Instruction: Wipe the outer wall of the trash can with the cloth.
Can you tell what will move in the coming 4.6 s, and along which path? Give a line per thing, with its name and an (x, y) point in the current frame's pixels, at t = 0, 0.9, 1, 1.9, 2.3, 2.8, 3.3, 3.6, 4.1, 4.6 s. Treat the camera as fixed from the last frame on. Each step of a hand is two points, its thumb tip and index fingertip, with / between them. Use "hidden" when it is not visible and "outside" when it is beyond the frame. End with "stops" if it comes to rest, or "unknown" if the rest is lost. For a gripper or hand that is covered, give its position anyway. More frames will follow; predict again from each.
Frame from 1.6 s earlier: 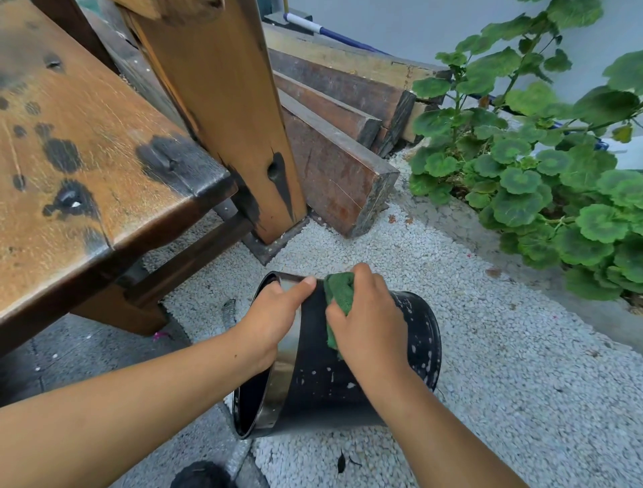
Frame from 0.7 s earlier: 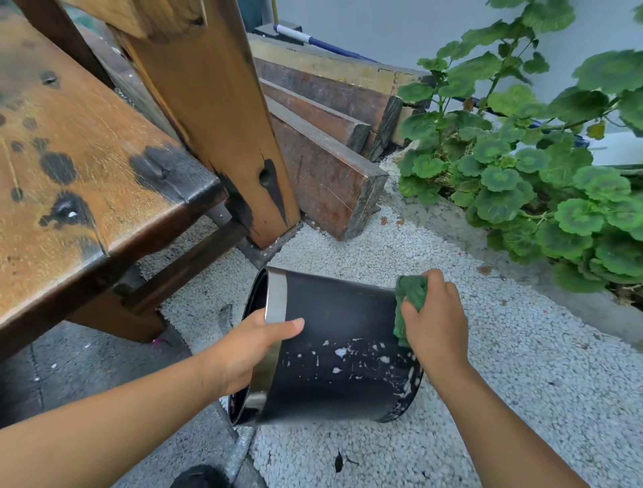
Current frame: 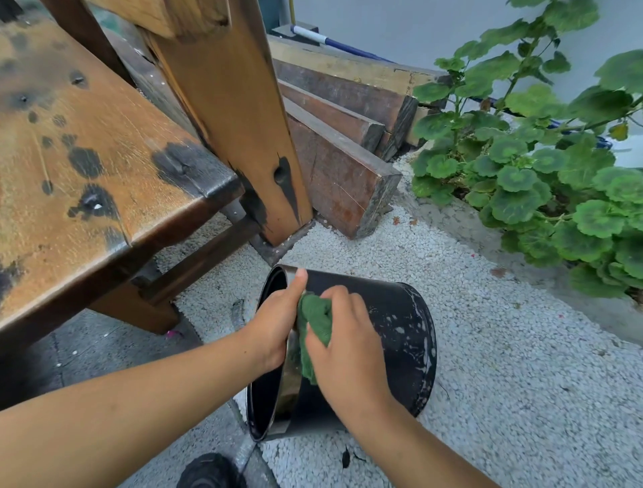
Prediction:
black trash can with silver rim: (340, 352) (335, 345) (334, 344) (327, 345) (325, 346) (320, 341) (320, 341) (318, 338) stops
green cloth: (313, 327) (367, 315) (376, 315) (427, 294) (413, 262) (388, 283) (388, 296) (393, 315) (388, 349) (391, 362)
left hand: (309, 269)/(324, 301) (321, 283)/(325, 294) (321, 287)/(323, 293) (308, 289)/(298, 293) (308, 289)/(299, 293) (297, 282)/(290, 288) (294, 281)/(296, 288) (296, 277)/(298, 284) (294, 274)/(293, 283) (290, 294)/(296, 296)
right hand: (305, 326)/(318, 303) (362, 316)/(376, 296) (371, 317)/(385, 297) (414, 280)/(429, 274) (424, 276)/(419, 259) (377, 292)/(380, 276) (381, 301)/(385, 288) (383, 325)/(391, 308) (375, 370)/(384, 347) (374, 383)/(387, 359)

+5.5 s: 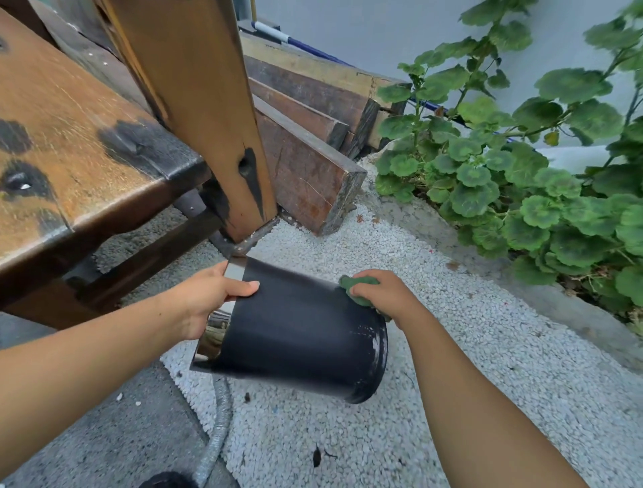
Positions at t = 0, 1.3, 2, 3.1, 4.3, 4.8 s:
black trash can with silver rim: (293, 329) (279, 328) (291, 309) (293, 300) (282, 334) (284, 334)
green cloth: (358, 289) (365, 329) (356, 260) (366, 307) (341, 275) (355, 321)
left hand: (258, 289)/(260, 276) (250, 265)/(251, 267) (256, 263)/(255, 251) (266, 248)/(262, 244) (242, 294)/(245, 278) (249, 289)/(253, 279)
right hand: (354, 291)/(349, 288) (353, 342)/(359, 313) (352, 262)/(358, 270) (350, 329)/(360, 296) (341, 286)/(337, 283) (349, 337)/(355, 310)

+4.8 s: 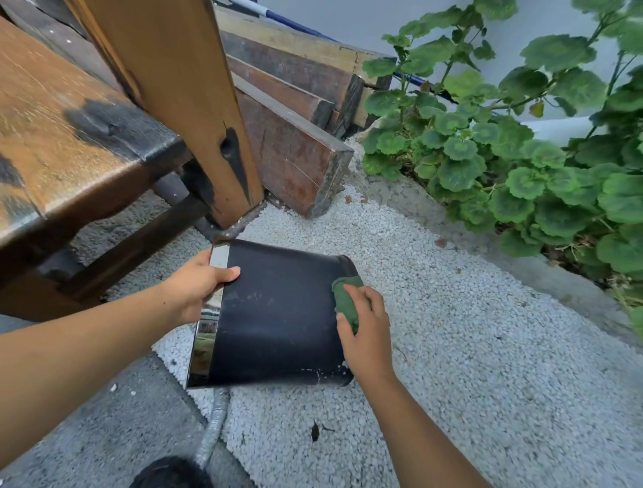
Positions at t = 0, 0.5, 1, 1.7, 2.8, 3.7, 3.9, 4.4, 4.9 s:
black trash can with silver rim: (276, 316) (277, 318) (275, 310) (276, 303) (275, 302) (283, 288) (278, 294) (276, 290) (280, 284)
green cloth: (347, 300) (350, 328) (350, 275) (340, 264) (348, 333) (358, 243) (345, 240) (347, 249) (354, 274)
left hand: (239, 273)/(242, 262) (243, 275)/(245, 268) (237, 252)/(245, 250) (230, 261)/(237, 255) (231, 261)/(239, 258) (238, 241)/(246, 229) (239, 253)/(242, 236) (245, 242)/(238, 240) (251, 231)/(242, 224)
right hand: (341, 316)/(346, 289) (339, 349)/(347, 319) (349, 286)/(342, 274) (333, 266)/(332, 269) (326, 354)/(339, 318) (357, 247)/(346, 244) (343, 242)/(337, 237) (343, 258)/(342, 238) (344, 293)/(349, 267)

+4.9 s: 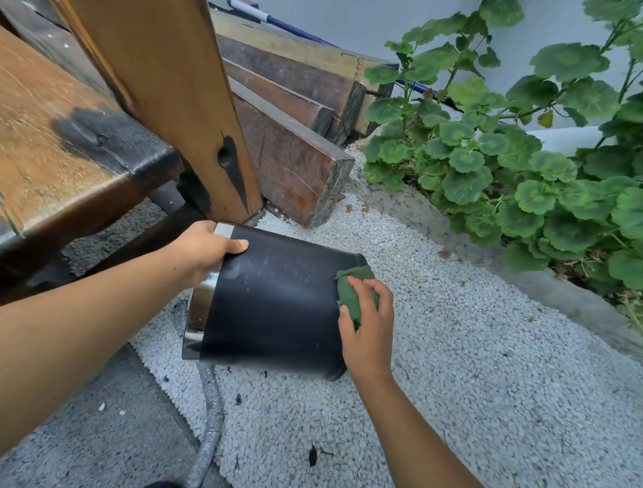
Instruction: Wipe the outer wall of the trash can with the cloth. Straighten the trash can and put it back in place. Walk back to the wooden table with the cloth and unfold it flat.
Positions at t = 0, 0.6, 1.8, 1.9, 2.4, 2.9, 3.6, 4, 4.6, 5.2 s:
black trash can with silver rim: (277, 301) (280, 301) (276, 316) (276, 316) (269, 270) (287, 294) (312, 259) (334, 240) (335, 242) (349, 233)
green cloth: (355, 291) (356, 303) (349, 381) (353, 381) (348, 214) (342, 273) (374, 264) (390, 237) (400, 164) hidden
left hand: (247, 245)/(238, 238) (246, 274)/(249, 260) (264, 257)/(247, 251) (258, 259)/(247, 252) (306, 270)/(306, 250) (308, 326)/(295, 314) (276, 286)/(253, 264) (308, 253)/(287, 237) (322, 215)/(313, 210) unknown
right hand: (344, 310)/(350, 283) (346, 324)/(350, 294) (334, 392)/(348, 362) (344, 388)/(357, 360) (344, 228)/(339, 189) (336, 290)/(330, 273) (361, 300)/(379, 266) (378, 260)/(389, 235) (381, 174)/(381, 162) unknown

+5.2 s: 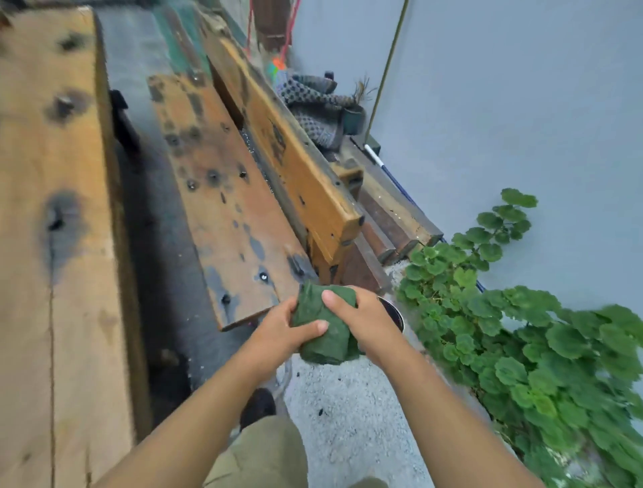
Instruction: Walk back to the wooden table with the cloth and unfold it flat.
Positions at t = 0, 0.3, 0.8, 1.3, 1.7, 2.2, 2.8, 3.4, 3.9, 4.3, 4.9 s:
green cloth: (327, 324) (186, 443) outside outside outside outside outside outside outside outside outside
left hand: (329, 325)/(325, 303) (179, 442)/(168, 418) outside outside outside outside outside outside outside outside outside
right hand: (324, 295)/(321, 299) (211, 392)/(188, 407) outside outside outside outside/(71, 487) outside outside (48, 430)/(42, 433) (47, 432)/(51, 418) outside/(2, 475)

